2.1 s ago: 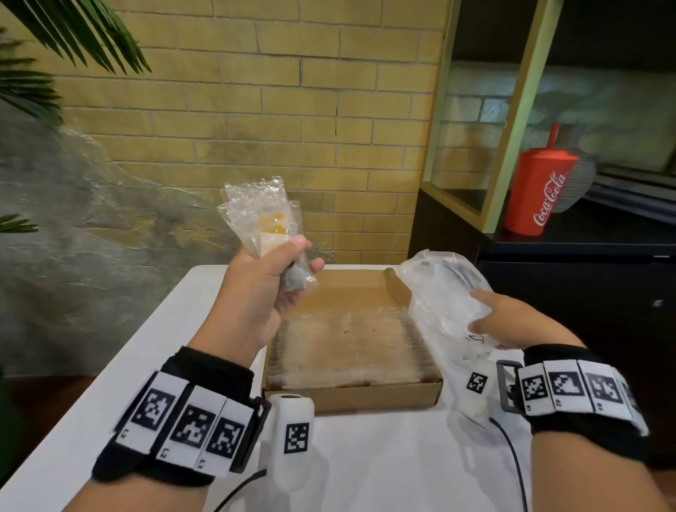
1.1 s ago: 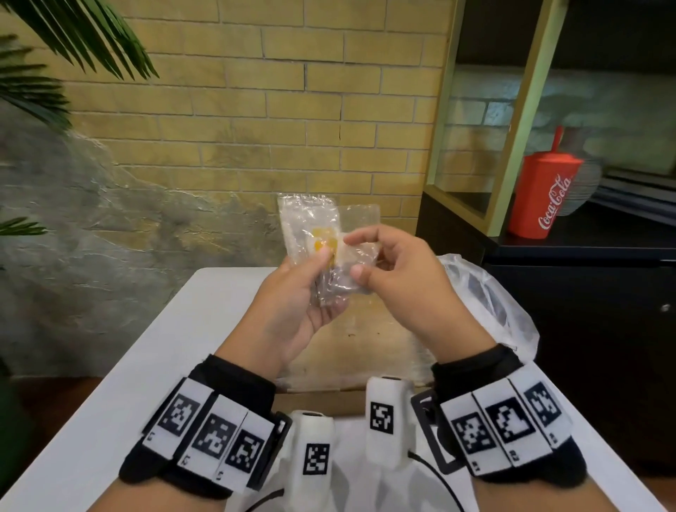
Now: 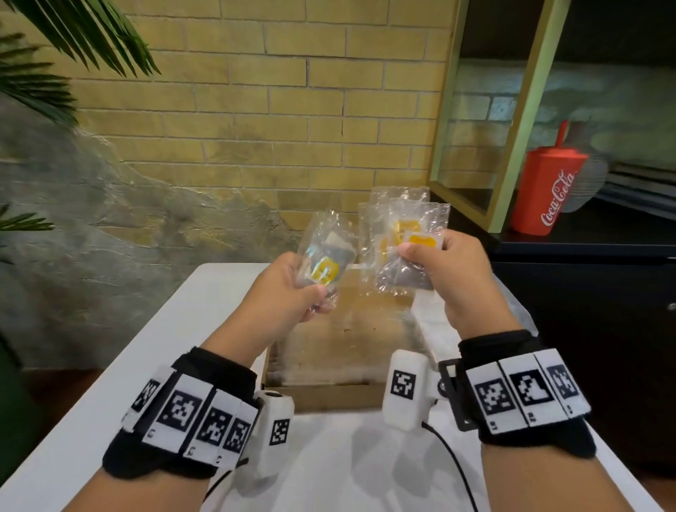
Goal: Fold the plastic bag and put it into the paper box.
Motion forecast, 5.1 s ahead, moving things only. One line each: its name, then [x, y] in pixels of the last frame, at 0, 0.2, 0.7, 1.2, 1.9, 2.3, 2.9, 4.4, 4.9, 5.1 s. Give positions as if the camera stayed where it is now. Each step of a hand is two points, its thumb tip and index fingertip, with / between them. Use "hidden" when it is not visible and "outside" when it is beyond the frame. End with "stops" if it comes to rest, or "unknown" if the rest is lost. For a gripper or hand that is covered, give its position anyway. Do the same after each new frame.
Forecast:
bunch of clear-wrapped tea bags: [404, 241] [435, 229] [435, 225] [426, 228] [420, 234] [365, 246] [364, 246] [295, 217] [275, 214] [287, 217]
clear-wrapped tea bag with yellow tag: [325, 259] [333, 296] [343, 323] [342, 325] hidden hidden hidden hidden hidden hidden
clear-wrapped tea bag with yellow tag: hidden hidden hidden hidden hidden hidden hidden [316, 242] [359, 248] [351, 297]
left hand: [324, 284]/[324, 266] [322, 304]/[307, 302] [333, 312]/[330, 306] [332, 307]/[341, 307] [359, 327]/[348, 294] [375, 268]/[378, 245] [326, 247]/[339, 253] [306, 255]/[303, 239] [273, 237]/[260, 239] [277, 244]/[271, 236]
right hand: [396, 247]/[404, 253] [430, 236]/[432, 245] [431, 230]/[433, 238] [421, 232]/[425, 237] [415, 237]/[416, 243] [370, 252]/[371, 236] [371, 243]/[370, 246] [308, 270]/[312, 267] [370, 252]/[362, 238] [359, 296]/[356, 288]

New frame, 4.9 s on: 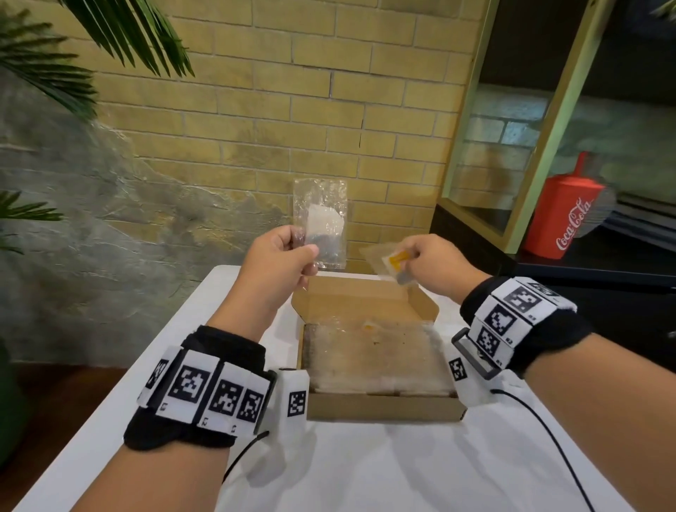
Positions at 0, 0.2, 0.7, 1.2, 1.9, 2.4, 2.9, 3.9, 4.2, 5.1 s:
translucent plastic bag: [484, 291] [484, 291] [484, 291] [484, 291] [484, 291] [484, 291] [484, 291] [484, 291] [484, 291] [481, 316]
bunch of clear-wrapped tea bags: [321, 224] [333, 228] [340, 232] [349, 242] [361, 274] [362, 265] [385, 327] hidden hidden hidden
clear-wrapped tea bag with yellow tag: [391, 261] [378, 308] [377, 314] hidden hidden hidden hidden hidden hidden hidden
left hand: [315, 246]/[308, 248] [318, 253]/[318, 246] [323, 254]/[326, 237] [331, 260]/[334, 246] [335, 280]/[335, 278] [330, 265]/[331, 254] [328, 336]/[331, 326] [326, 339]/[329, 331] [323, 336]/[326, 320] [342, 312]/[343, 294]
right hand: [402, 266]/[393, 252] [388, 308]/[382, 300] [394, 314]/[373, 300] [349, 356]/[363, 312] [388, 274]/[397, 233] [394, 260]/[379, 264] [406, 313]/[384, 309] [356, 368]/[357, 323] [344, 368]/[355, 320] [486, 358]/[494, 318]

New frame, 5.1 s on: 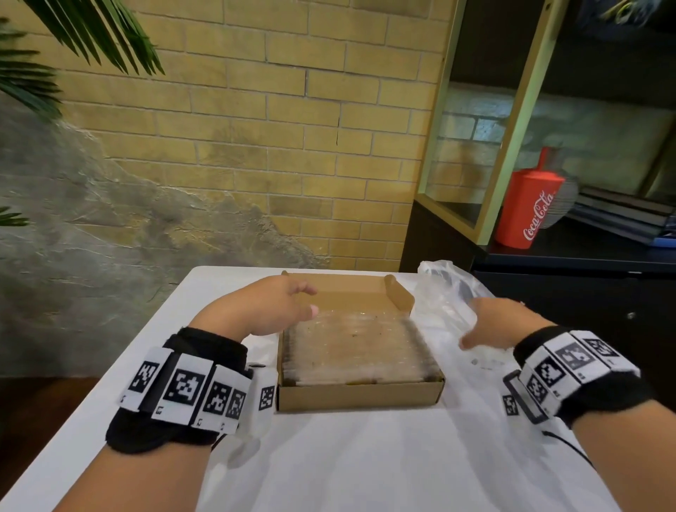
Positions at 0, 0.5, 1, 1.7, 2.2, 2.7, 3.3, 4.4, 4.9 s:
translucent plastic bag: [452, 304] [402, 221] [346, 248] [359, 257] [346, 229] [358, 235] [360, 263] [354, 256] [356, 265]
left hand: [319, 306]/[321, 288] [306, 235]/[311, 230] [251, 247]/[241, 236] [282, 259]/[285, 256] [213, 243]/[215, 227] [268, 245]/[272, 236] [277, 249]/[274, 245] [254, 238]/[241, 225] [223, 230]/[243, 232]
right hand: [458, 344]/[466, 306] [463, 238]/[437, 239] [403, 258]/[385, 264] [452, 253]/[438, 217] [462, 251]/[460, 243] [449, 264]/[442, 227] [451, 248]/[451, 230] [453, 262]/[455, 224] [454, 258]/[444, 253]

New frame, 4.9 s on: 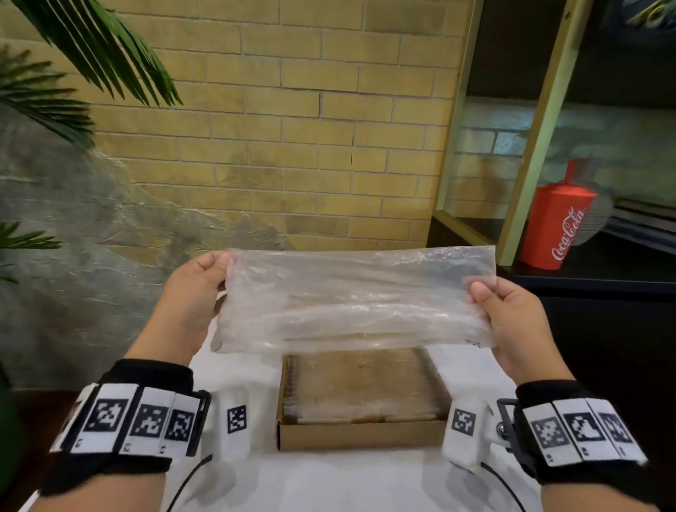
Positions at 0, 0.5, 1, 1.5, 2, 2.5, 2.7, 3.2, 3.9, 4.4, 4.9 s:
translucent plastic bag: [357, 300] [362, 303] [359, 306] [358, 307] [357, 302] [357, 292] [359, 293] [355, 293] [359, 295] [370, 296] [371, 278]
left hand: [228, 257]/[246, 259] [273, 264]/[273, 290] [248, 279]/[255, 272] [249, 274]/[241, 278] [231, 289]/[248, 283] [260, 285]/[254, 270] [252, 290]/[242, 283] [232, 289]/[243, 288] [255, 293]/[258, 274] [254, 301]/[266, 311] [279, 284]/[271, 281]
right hand: [472, 285]/[460, 279] [475, 287]/[459, 278] [482, 300]/[483, 296] [468, 299]/[468, 265] [481, 308]/[469, 297] [473, 291]/[467, 279] [469, 296]/[474, 274] [492, 291]/[471, 289] [464, 305]/[460, 294] [486, 303]/[469, 298] [474, 297]/[473, 282]

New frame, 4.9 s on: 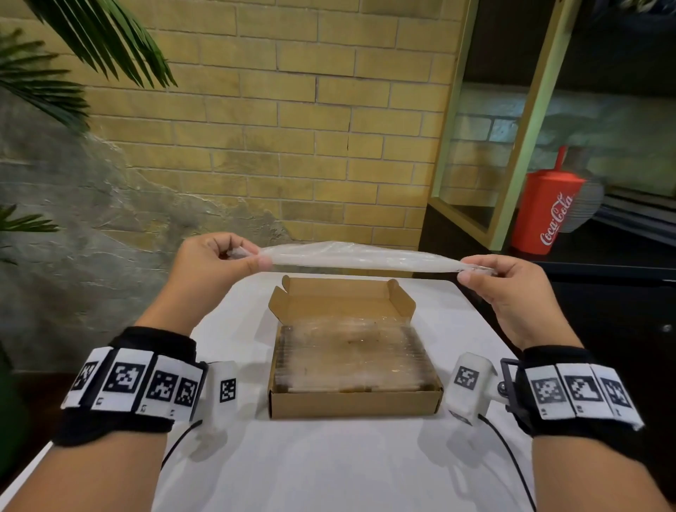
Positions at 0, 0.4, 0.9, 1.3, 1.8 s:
translucent plastic bag: [359, 257] [359, 258] [359, 269] [360, 275] [355, 275]
left hand: [271, 261]/[262, 258] [270, 257]/[254, 256] [268, 261]/[278, 260] [274, 268]/[274, 275] [266, 266]/[277, 266]
right hand: [459, 276]/[458, 261] [459, 266]/[465, 269] [452, 265]/[442, 257] [449, 276]/[445, 281] [447, 287]/[437, 286]

